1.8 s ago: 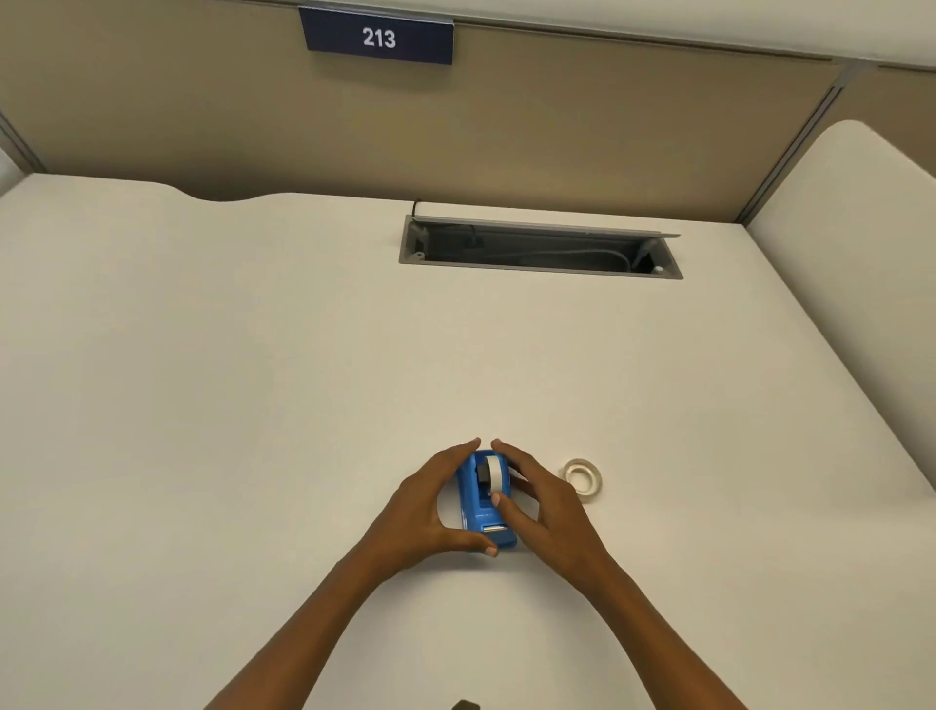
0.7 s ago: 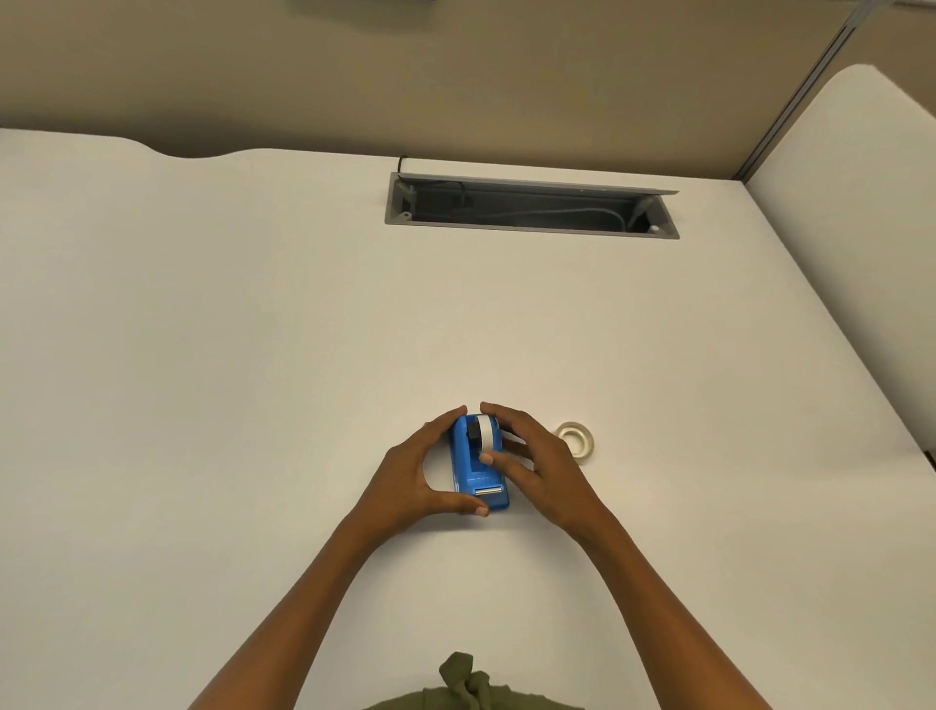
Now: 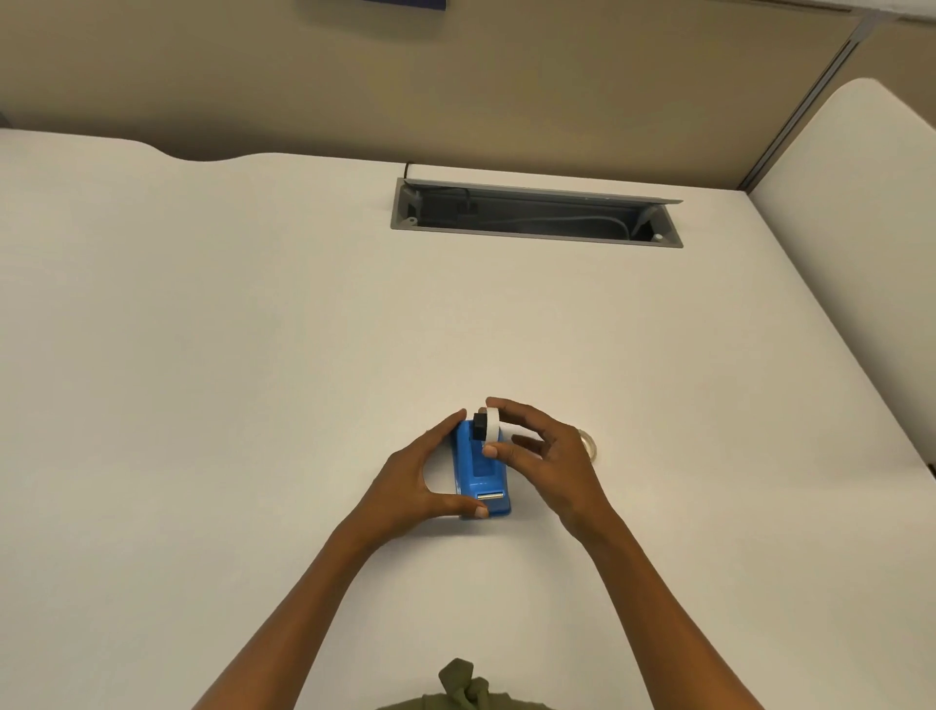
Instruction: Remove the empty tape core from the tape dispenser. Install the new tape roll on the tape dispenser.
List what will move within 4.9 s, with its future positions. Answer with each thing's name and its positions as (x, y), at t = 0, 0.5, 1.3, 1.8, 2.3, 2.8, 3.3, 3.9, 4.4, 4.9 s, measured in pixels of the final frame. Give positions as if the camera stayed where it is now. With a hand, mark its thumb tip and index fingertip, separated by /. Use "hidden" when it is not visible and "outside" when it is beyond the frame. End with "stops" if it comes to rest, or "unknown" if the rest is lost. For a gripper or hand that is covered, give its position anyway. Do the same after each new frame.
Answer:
empty white tape core: (493, 425) (498, 423) (503, 436) (508, 428) (509, 373) (482, 373) stops
black dispenser spindle: (481, 425) (486, 423) (488, 434) (490, 432) (474, 420) (460, 414) (464, 417) (472, 421) (473, 421) (483, 423)
clear tape roll: (588, 445) (588, 445) (588, 445) (588, 445) (588, 445) (588, 445) (588, 445) (572, 458) (545, 439) (533, 416)
left hand: (490, 510)/(469, 409) (481, 438)/(483, 407) (485, 439)/(488, 415) (481, 430)/(489, 416) (463, 422)/(467, 407) (450, 418)/(455, 403) (456, 422)/(460, 406) (463, 428)/(466, 410) (464, 428)/(468, 410) (478, 429)/(479, 409)
right hand: (485, 446)/(490, 397) (506, 417)/(487, 407) (504, 429)/(488, 423) (504, 442)/(503, 403) (501, 387)/(518, 354) (477, 387)/(489, 356) (544, 412)/(550, 391) (553, 478)/(553, 437) (532, 449)/(539, 436) (531, 442)/(541, 379)

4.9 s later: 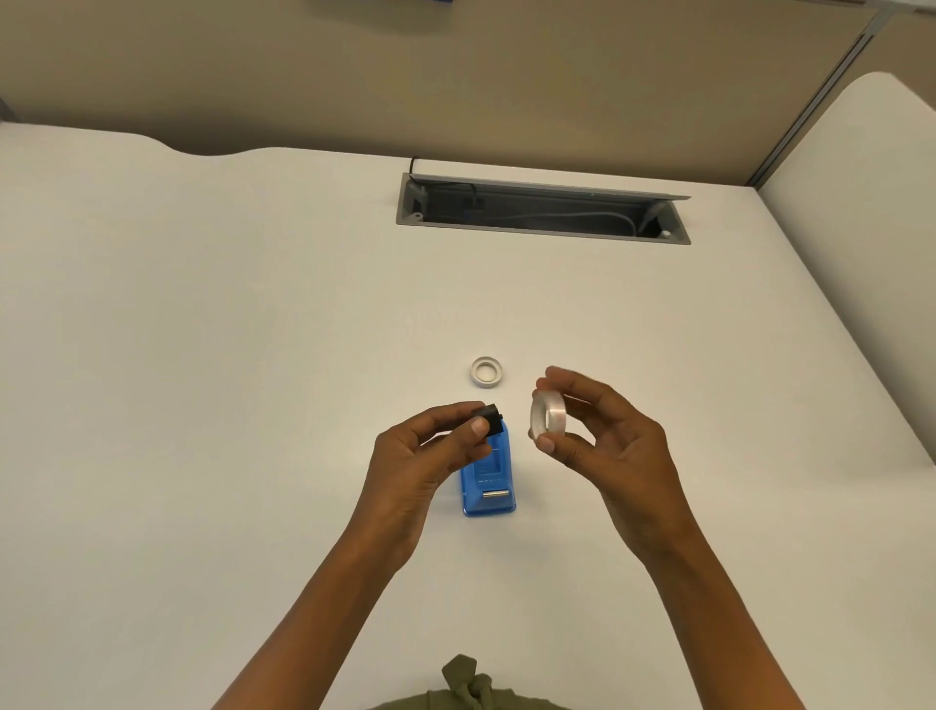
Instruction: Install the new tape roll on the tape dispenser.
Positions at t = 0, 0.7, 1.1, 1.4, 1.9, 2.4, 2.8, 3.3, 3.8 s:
black dispenser spindle: (490, 420) (506, 427) (509, 431) (507, 426) (497, 429) (492, 428) (483, 429) stops
clear tape roll: (547, 416) (531, 432) (522, 435) (517, 434) (508, 437) (501, 427) (492, 426) (486, 430) (484, 429)
left hand: (484, 426)/(485, 406) (512, 436)/(498, 406) (508, 436)/(501, 412) (509, 438)/(504, 416) (497, 443)/(500, 417) (481, 465)/(464, 405) (504, 508)/(477, 407) stops
right hand: (537, 440)/(549, 377) (536, 438)/(529, 404) (520, 456)/(516, 406) (514, 462)/(520, 382) (505, 465)/(508, 404) (496, 451)/(500, 399) (485, 447)/(491, 399) (482, 449)/(487, 405) (482, 447)/(486, 406)

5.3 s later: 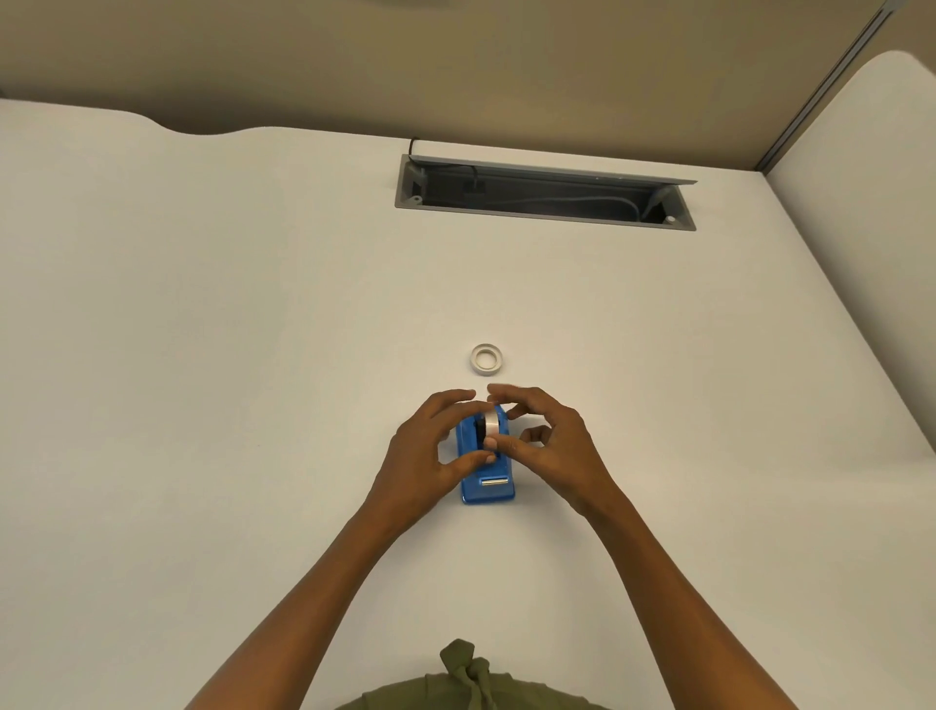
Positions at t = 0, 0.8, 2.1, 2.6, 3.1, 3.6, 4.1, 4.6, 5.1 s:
right hand: (486, 434)/(490, 391) (505, 424)/(488, 399) (509, 419)/(487, 400) (517, 426)/(490, 417) (487, 434)/(486, 414) (486, 418)/(491, 406) (487, 430)/(491, 405) (499, 404)/(489, 399) (513, 422)/(486, 411)

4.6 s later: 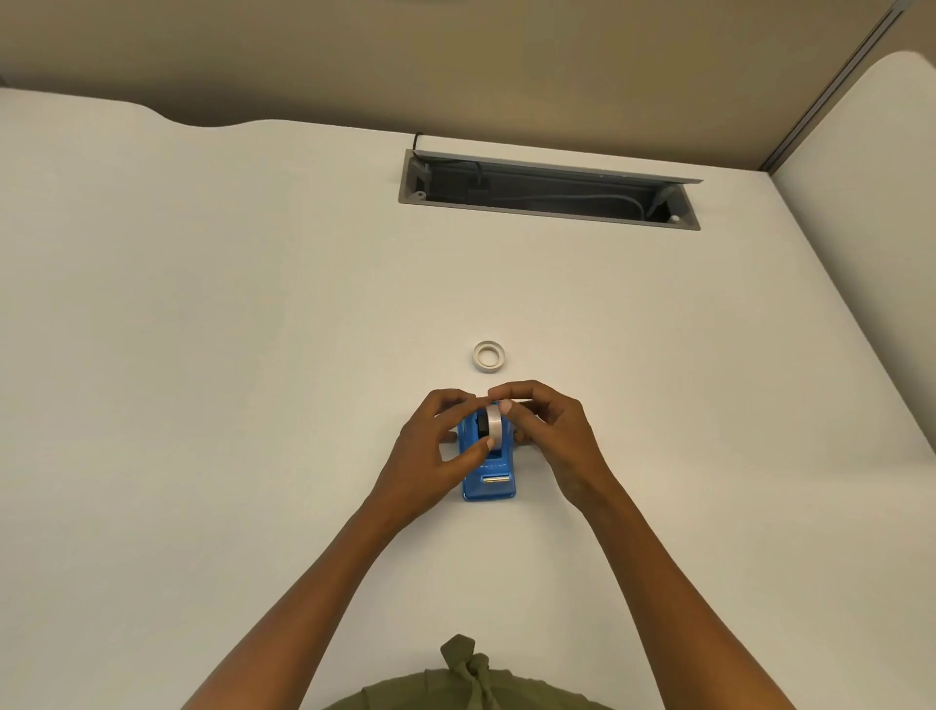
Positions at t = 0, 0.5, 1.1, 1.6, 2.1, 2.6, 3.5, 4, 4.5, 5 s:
left hand: (489, 436)/(485, 396) (490, 433)/(486, 392) (492, 435)/(489, 399) (491, 435)/(491, 397) (488, 438)/(486, 398) (490, 438)/(487, 399) (491, 442)/(491, 399) (491, 442)/(490, 398) (490, 440)/(487, 399) (507, 465)/(480, 382)
right hand: (502, 402)/(492, 396) (515, 420)/(489, 409) (508, 409)/(488, 398) (513, 426)/(490, 413) (490, 423)/(490, 402) (488, 424)/(489, 400) (493, 415)/(492, 402) (493, 413)/(490, 403) (490, 411)/(490, 403) (499, 411)/(495, 410)

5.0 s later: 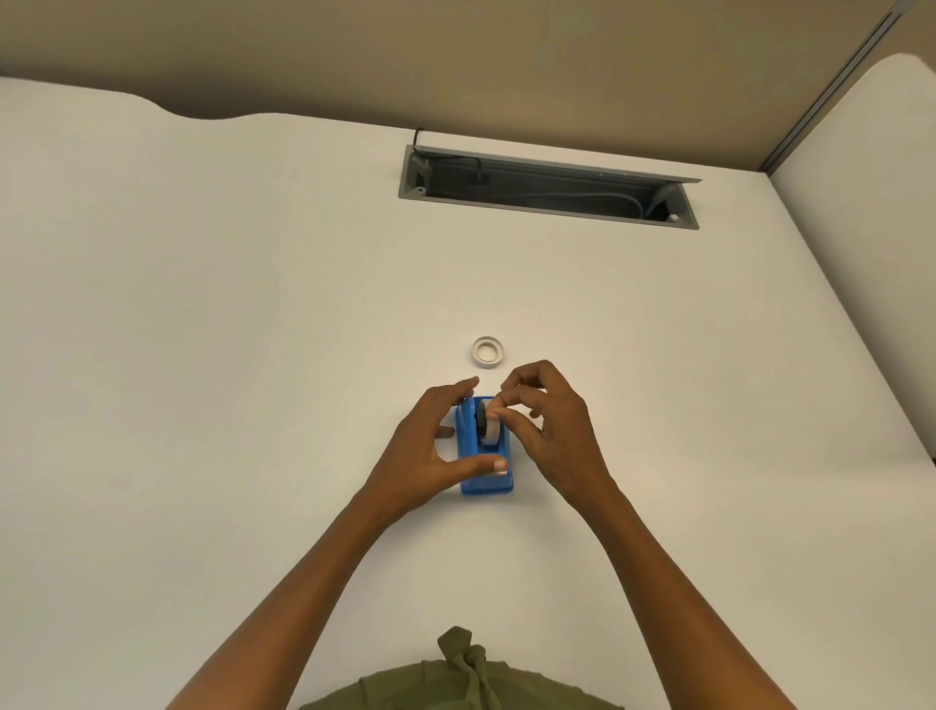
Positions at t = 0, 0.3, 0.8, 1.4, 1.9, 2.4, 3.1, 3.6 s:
left hand: (505, 459)/(479, 376) (500, 492)/(482, 386) (499, 490)/(482, 389) (500, 487)/(483, 389) (493, 483)/(479, 390) (494, 483)/(479, 388) (488, 492)/(482, 390) (486, 495)/(480, 386)
right hand: (497, 406)/(494, 405) (502, 420)/(497, 419) (500, 440)/(500, 437) (501, 460)/(498, 459) (495, 485)/(498, 477) (490, 489)/(497, 471) (494, 484)/(498, 473) (513, 495)/(516, 486)

